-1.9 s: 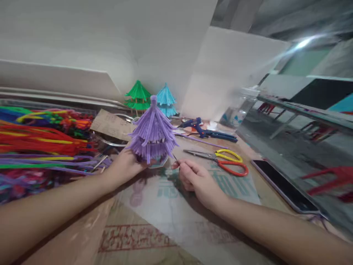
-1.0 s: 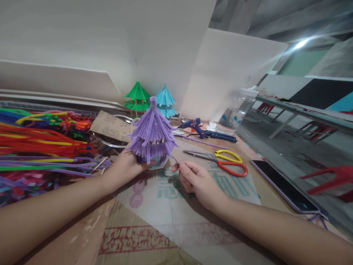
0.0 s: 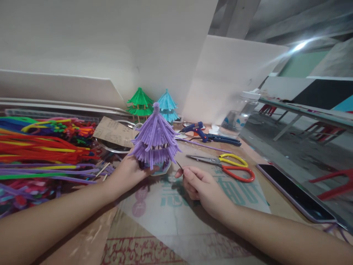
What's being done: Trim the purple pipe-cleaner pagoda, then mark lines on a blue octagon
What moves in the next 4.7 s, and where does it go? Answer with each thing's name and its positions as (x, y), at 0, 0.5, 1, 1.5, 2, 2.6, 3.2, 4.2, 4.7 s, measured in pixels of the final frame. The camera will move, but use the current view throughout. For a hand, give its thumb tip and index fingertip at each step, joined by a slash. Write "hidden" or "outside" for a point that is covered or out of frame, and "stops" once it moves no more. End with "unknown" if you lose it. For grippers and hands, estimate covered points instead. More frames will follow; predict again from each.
left hand: (158, 163)/(155, 159) (158, 164)/(154, 162) (162, 163)/(159, 159) (157, 163)/(157, 154) (150, 165)/(154, 157) (155, 168)/(155, 156) (155, 169)/(154, 159) (157, 172)/(156, 161) (157, 173)/(158, 159)
right hand: (182, 168)/(181, 180) (180, 167)/(181, 180) (180, 168)/(181, 179) (188, 164)/(181, 174) (187, 162)/(180, 174) (186, 168)/(179, 180) (183, 171)/(178, 182) stops

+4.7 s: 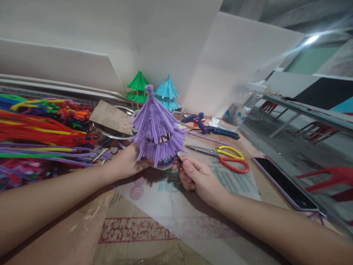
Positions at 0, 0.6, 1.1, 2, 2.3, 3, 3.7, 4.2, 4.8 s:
right hand: (182, 159)/(175, 169) (180, 159)/(174, 170) (181, 159)/(179, 171) (181, 162)/(179, 175) (182, 160)/(174, 173) (182, 160)/(178, 173) (181, 161)/(174, 172) (182, 161)/(174, 173) (182, 160)/(177, 173)

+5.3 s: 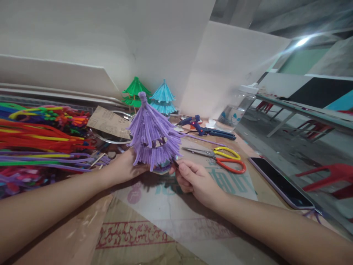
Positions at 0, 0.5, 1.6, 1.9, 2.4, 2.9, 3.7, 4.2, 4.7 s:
left hand: (152, 165)/(153, 149) (151, 165)/(153, 149) (152, 156)/(153, 148) (152, 159)/(152, 154) (154, 160)/(150, 161) (155, 161)/(152, 158) (153, 155)/(149, 134) unknown
right hand: (178, 162)/(174, 175) (178, 163)/(176, 176) (175, 163)/(172, 175) (173, 165)/(170, 177) stops

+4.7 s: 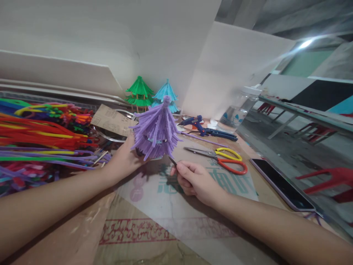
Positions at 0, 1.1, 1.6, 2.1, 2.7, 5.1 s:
small dark thread snips: (173, 162) (172, 163) (176, 159) (176, 160) (179, 162) (184, 152)
left hand: (154, 154)/(150, 140) (155, 153)/(151, 135) (150, 153)/(154, 147) (152, 153)/(156, 145) (156, 155)/(155, 146) (144, 158)/(148, 140)
right hand: (175, 162)/(173, 175) (172, 164)/(171, 176) (177, 158)/(174, 170) (178, 159)/(169, 170) (180, 159)/(173, 170) (186, 151)/(177, 163)

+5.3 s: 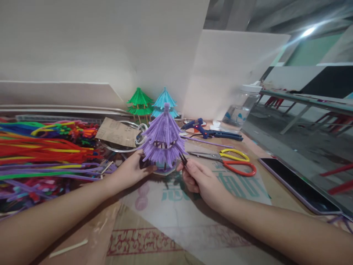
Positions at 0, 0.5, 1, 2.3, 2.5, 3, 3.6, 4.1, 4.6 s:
purple pipe-cleaner pagoda: (164, 141) (156, 139) (154, 139) (160, 142) (160, 141) (159, 141) (159, 142) (158, 140) (155, 138)
small dark thread snips: (184, 160) (183, 164) (179, 164) (181, 164) (181, 163) (182, 163) (181, 162) (177, 166) (181, 165)
left hand: (156, 165)/(155, 154) (156, 164)/(157, 156) (153, 164)/(152, 157) (154, 166)/(154, 166) (155, 166)/(155, 166) (157, 165)/(155, 165) (157, 165)/(156, 164) (151, 161)/(157, 157) (155, 162)/(158, 153)
right hand: (185, 160)/(179, 171) (184, 165)/(180, 174) (179, 166)/(176, 176) (181, 165)/(177, 173) (181, 164)/(183, 175) (182, 163)/(181, 174) (181, 163)/(183, 174) (177, 168)/(176, 178) (182, 164)/(177, 176)

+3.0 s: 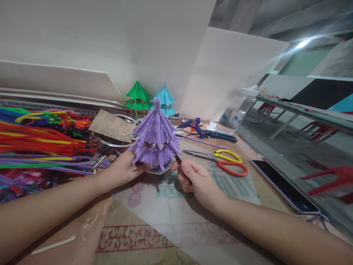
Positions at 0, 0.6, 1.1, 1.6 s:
left hand: (153, 161)/(150, 161) (153, 162)/(151, 160) (147, 157)/(153, 154) (151, 158)/(154, 150)

